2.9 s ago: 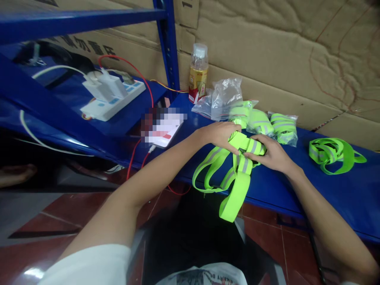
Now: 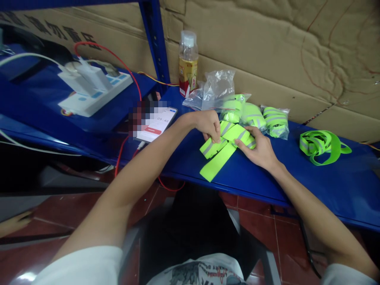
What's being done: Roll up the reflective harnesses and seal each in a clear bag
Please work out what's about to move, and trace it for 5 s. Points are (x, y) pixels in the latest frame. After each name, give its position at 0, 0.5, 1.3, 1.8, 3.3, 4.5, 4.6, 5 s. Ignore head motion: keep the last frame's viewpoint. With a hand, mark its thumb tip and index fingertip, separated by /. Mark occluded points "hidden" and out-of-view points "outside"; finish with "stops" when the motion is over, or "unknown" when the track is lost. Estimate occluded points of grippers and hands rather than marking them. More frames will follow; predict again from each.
neon yellow reflective harness: (230, 140) (229, 140) (229, 142) (230, 139) (232, 141) (264, 115) (265, 117) (268, 122)
left hand: (220, 144)/(218, 141) (228, 137)/(216, 139) (225, 140)/(220, 132) (223, 136)/(225, 126) (223, 148)/(232, 131) (250, 131)/(245, 109) (253, 133)/(246, 111) (255, 139)/(252, 115)
right hand: (234, 142)/(243, 129) (235, 145)/(238, 133) (237, 151)/(231, 145) (241, 138)/(236, 133) (232, 155)/(234, 134) (266, 124)/(256, 114) (257, 125)/(255, 114) (257, 125)/(258, 116)

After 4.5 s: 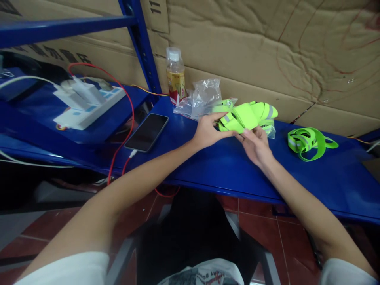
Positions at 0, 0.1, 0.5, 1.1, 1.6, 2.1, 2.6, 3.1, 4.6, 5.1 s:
neon yellow reflective harness: (247, 117) (249, 119) (251, 123) (239, 130) (234, 134) (235, 134) (233, 134) (234, 134) (230, 142) (233, 137)
clear zip bag: (207, 93) (207, 93) (207, 93) (207, 93) (207, 93) (205, 96) (205, 95) (204, 96) (236, 102) (236, 98)
left hand: (237, 133)/(231, 112) (239, 135)/(232, 115) (243, 140)/(238, 118) (162, 141)/(153, 112) (196, 123)/(199, 108) (202, 115)/(210, 110) (210, 118)/(211, 120) (205, 116)/(217, 103) (221, 124)/(235, 117) (222, 125)/(238, 119)
right hand: (248, 126)/(240, 116) (240, 126)/(240, 116) (241, 126)/(243, 118) (233, 133)/(238, 125) (228, 137)/(234, 130) (229, 139)/(235, 131) (227, 138)/(233, 130) (228, 139)/(234, 130) (227, 146)/(227, 136) (227, 137)/(235, 123)

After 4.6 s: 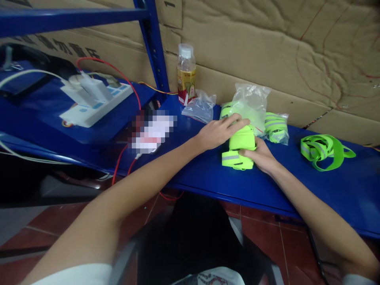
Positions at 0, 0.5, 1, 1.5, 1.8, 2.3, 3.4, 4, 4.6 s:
neon yellow reflective harness: (240, 146) (245, 142) (248, 140) (242, 134) (243, 131) (244, 132) (249, 137) (245, 135) (247, 129)
clear zip bag: (249, 105) (251, 101) (247, 103) (245, 106) (251, 103) (250, 106) (240, 110) stops
left hand: (231, 127)/(247, 121) (233, 129)/(251, 124) (237, 135)/(254, 127) (237, 138)/(250, 122) (239, 143)/(254, 123) (242, 153)/(255, 125) (243, 141)/(244, 124) (233, 134)/(240, 123) (233, 134)/(242, 127)
right hand: (237, 152)/(237, 141) (239, 142)/(246, 126) (244, 139)/(258, 118) (254, 130)/(250, 119) (253, 130)/(251, 117) (255, 127)/(249, 128) (266, 126)/(250, 124) (253, 145)/(248, 126) (258, 135)/(266, 131)

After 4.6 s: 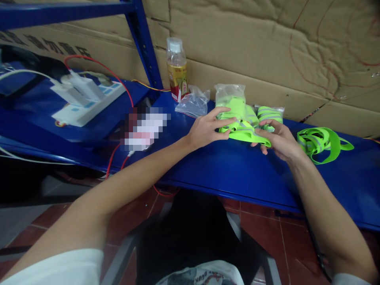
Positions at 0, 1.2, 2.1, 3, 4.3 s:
clear zip bag: (230, 104) (234, 105) (230, 106) (233, 109) (243, 131)
left hand: (227, 130)/(235, 122) (234, 139)/(240, 127) (234, 131)/(233, 117) (240, 135)/(242, 132) (242, 146)/(242, 116)
right hand: (251, 130)/(259, 125) (243, 128)/(251, 121) (239, 136)/(251, 115) (235, 136)/(257, 113) (244, 147)/(255, 109)

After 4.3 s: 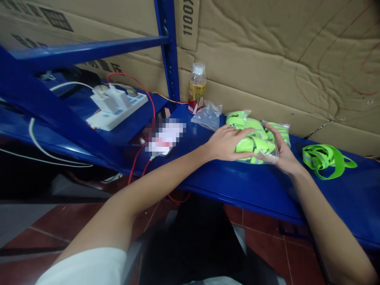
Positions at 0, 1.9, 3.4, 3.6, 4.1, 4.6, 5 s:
neon yellow reflective harness: (254, 143) (240, 137) (248, 154) (242, 156) (247, 158) stops
clear zip bag: (255, 143) (241, 134) (246, 152) (240, 154) (246, 157) (247, 154) (249, 155)
right hand: (256, 158)/(265, 124) (248, 137)/(253, 129) (258, 131)/(258, 133) (254, 134)/(251, 134) (258, 141)/(261, 142) (263, 135)/(262, 137) (264, 136)/(262, 137)

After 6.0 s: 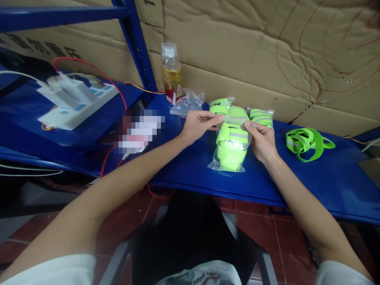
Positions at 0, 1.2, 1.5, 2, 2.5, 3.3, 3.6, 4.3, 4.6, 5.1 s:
neon yellow reflective harness: (232, 147) (228, 148) (231, 153) (240, 157) (248, 161) (244, 159) (244, 159) (244, 164) stops
clear zip bag: (230, 145) (227, 146) (231, 151) (240, 155) (246, 161) (243, 159) (243, 159) (242, 163) stops
left hand: (226, 118)/(222, 119) (225, 121)/(218, 122) (225, 128)/(223, 130) (227, 138)/(224, 138) (228, 148)/(226, 147) (231, 142)/(228, 142) (231, 141)/(229, 142) (234, 140)/(230, 142) (233, 138)/(228, 140) (236, 139)/(221, 144)
right hand: (244, 123)/(243, 123) (243, 125)/(243, 125) (243, 125)/(241, 126) (241, 125)/(240, 129) (240, 131)/(238, 132) (240, 129)/(240, 131) (236, 135)/(238, 133) (232, 138)/(234, 136) (234, 135)/(234, 134) (234, 139)/(235, 135)

